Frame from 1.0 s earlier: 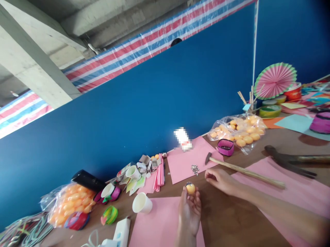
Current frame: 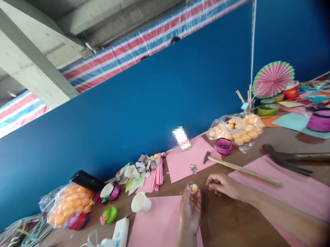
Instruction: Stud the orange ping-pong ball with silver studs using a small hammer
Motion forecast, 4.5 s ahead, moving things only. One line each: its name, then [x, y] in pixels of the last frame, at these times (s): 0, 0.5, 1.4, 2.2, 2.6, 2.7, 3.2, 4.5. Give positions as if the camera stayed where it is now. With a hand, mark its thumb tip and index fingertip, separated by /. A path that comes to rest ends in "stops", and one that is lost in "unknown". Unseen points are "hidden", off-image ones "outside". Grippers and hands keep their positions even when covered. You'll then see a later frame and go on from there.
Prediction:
orange ping-pong ball with silver studs: [193, 188] [196, 189] [200, 186] [202, 186] [202, 186] stops
left hand: [190, 188]/[190, 186] [192, 188]/[192, 185] [198, 187]/[195, 179] [200, 189]/[196, 180] [201, 189]/[196, 180] [201, 189]/[197, 180] [201, 189]/[197, 180] [205, 190]/[202, 182]
right hand: [209, 185]/[209, 187] [207, 185]/[207, 184] [205, 185]/[207, 189] [206, 187]/[208, 192] stops

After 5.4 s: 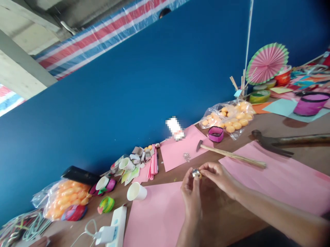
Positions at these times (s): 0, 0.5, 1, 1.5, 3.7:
orange ping-pong ball with silver studs: [196, 174] [196, 174] [197, 176] [198, 177] [180, 175]
small hammer with light wooden handle: [228, 154] [228, 154] [228, 154] [228, 154] [212, 172]
left hand: [196, 177]/[192, 169] [193, 175]/[192, 168] [192, 176]/[194, 169] [193, 176]/[196, 171] [173, 173]/[180, 173]
right hand: [201, 170]/[201, 172] [199, 175]/[197, 168] [200, 178]/[196, 171] [201, 179]/[197, 174] [228, 184]/[218, 171]

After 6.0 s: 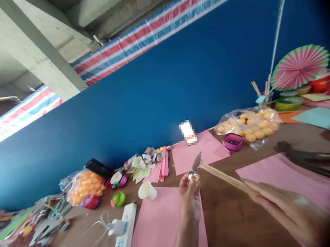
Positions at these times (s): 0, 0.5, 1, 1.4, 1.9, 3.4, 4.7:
orange ping-pong ball with silver studs: [193, 177] [192, 176] [193, 176] [192, 177] [186, 180] [193, 185] [204, 180]
small hammer with light wooden handle: hidden hidden [229, 183] [235, 173] hidden [257, 166] [257, 166]
left hand: [183, 179]/[183, 171] [189, 177]/[191, 174] [188, 177]/[192, 174] [188, 177]/[193, 175] [183, 181]/[187, 179] [189, 184]/[193, 183] [202, 182]/[200, 176]

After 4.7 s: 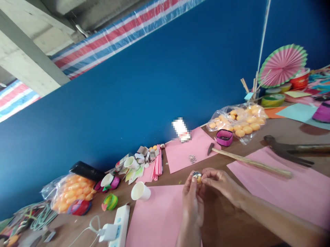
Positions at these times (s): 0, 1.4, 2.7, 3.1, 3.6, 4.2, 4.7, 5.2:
orange ping-pong ball with silver studs: [197, 177] [197, 177] [198, 179] [198, 179] [199, 179] [200, 181] stops
left hand: [195, 179]/[194, 173] [196, 180]/[189, 170] [197, 182]/[192, 173] [195, 180]/[193, 171] [197, 182]/[192, 172] [199, 184]/[195, 175] stops
right hand: [203, 179]/[204, 182] [205, 179]/[206, 186] [205, 180]/[206, 185] [206, 181]/[208, 188] [206, 181]/[206, 187] [206, 183]/[206, 190] [208, 183]/[208, 190] [208, 183]/[209, 188]

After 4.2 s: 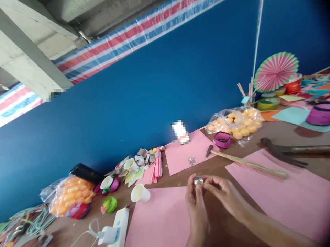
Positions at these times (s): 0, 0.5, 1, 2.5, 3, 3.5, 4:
orange ping-pong ball with silver studs: [199, 182] [200, 182] [200, 183] [206, 183] [208, 181] [197, 182] [192, 181]
left hand: [198, 185]/[194, 176] [199, 185]/[196, 177] [199, 186]/[196, 178] [203, 184]/[203, 174] [206, 181]/[203, 174] [197, 180]/[192, 173] [195, 182]/[189, 172]
right hand: [205, 183]/[205, 190] [207, 184]/[207, 190] [206, 184]/[208, 188] [209, 185]/[205, 176] [213, 187]/[208, 175] [262, 162]/[255, 155] [264, 164]/[258, 162]

